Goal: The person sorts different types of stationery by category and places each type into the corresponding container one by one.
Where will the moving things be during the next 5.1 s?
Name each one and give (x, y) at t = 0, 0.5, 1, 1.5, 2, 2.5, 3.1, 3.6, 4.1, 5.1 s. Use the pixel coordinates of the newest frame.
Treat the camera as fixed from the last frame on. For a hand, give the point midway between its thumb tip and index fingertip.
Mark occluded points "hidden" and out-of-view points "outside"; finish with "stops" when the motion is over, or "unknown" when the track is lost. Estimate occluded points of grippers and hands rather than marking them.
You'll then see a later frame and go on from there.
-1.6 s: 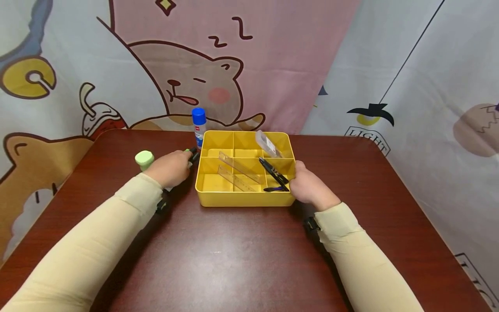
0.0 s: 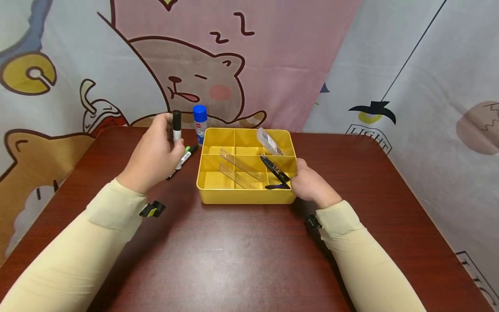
white marker with black cap: (177, 135) (191, 148) (191, 146) (197, 149) (203, 157) (204, 161) (204, 164) (202, 165) (202, 166) (210, 169)
left hand: (181, 131) (195, 142) (194, 138) (200, 142) (207, 155) (208, 162) (210, 164) (205, 157) (204, 154) (199, 154)

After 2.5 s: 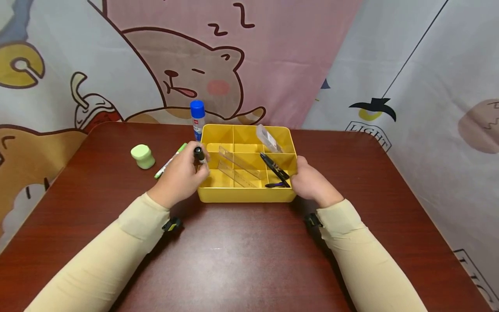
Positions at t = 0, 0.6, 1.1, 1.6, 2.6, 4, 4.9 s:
white marker with black cap: (202, 159) (202, 162) (200, 163) (200, 164) (208, 168) stops
left hand: (207, 160) (208, 162) (204, 155) (202, 152) (197, 152) (179, 168) (173, 172)

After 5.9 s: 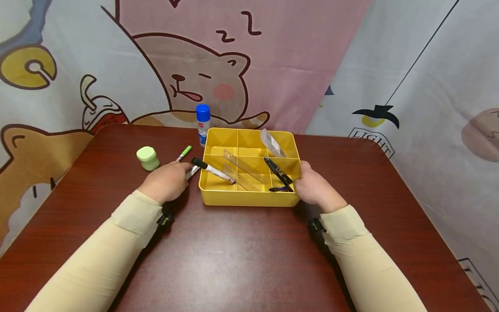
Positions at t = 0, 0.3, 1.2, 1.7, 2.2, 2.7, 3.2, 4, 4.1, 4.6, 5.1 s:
white labeled marker with black cap: (191, 172) (192, 172) (187, 159) (179, 148) (172, 140) (170, 135) (169, 131) (184, 138) (186, 139) (194, 145) (197, 148)
left hand: (192, 176) (192, 177) (185, 170) (181, 156) (175, 145) (174, 139) (175, 135) (192, 143) (194, 143) (200, 149) (203, 153)

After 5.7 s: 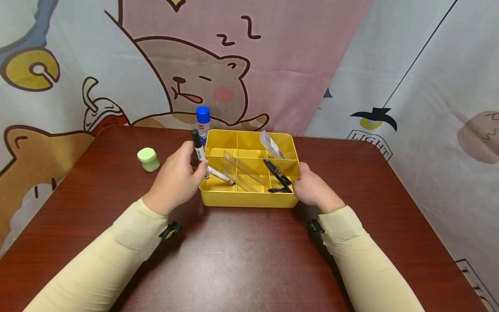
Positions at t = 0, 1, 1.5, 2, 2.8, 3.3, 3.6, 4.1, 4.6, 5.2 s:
white labeled marker with black cap: (200, 153) (205, 159) (206, 162) (207, 164) (208, 166) (210, 169) (210, 170) stops
left hand: (205, 158) (209, 164) (210, 166) (210, 170) (211, 171) (212, 173) (213, 173) stops

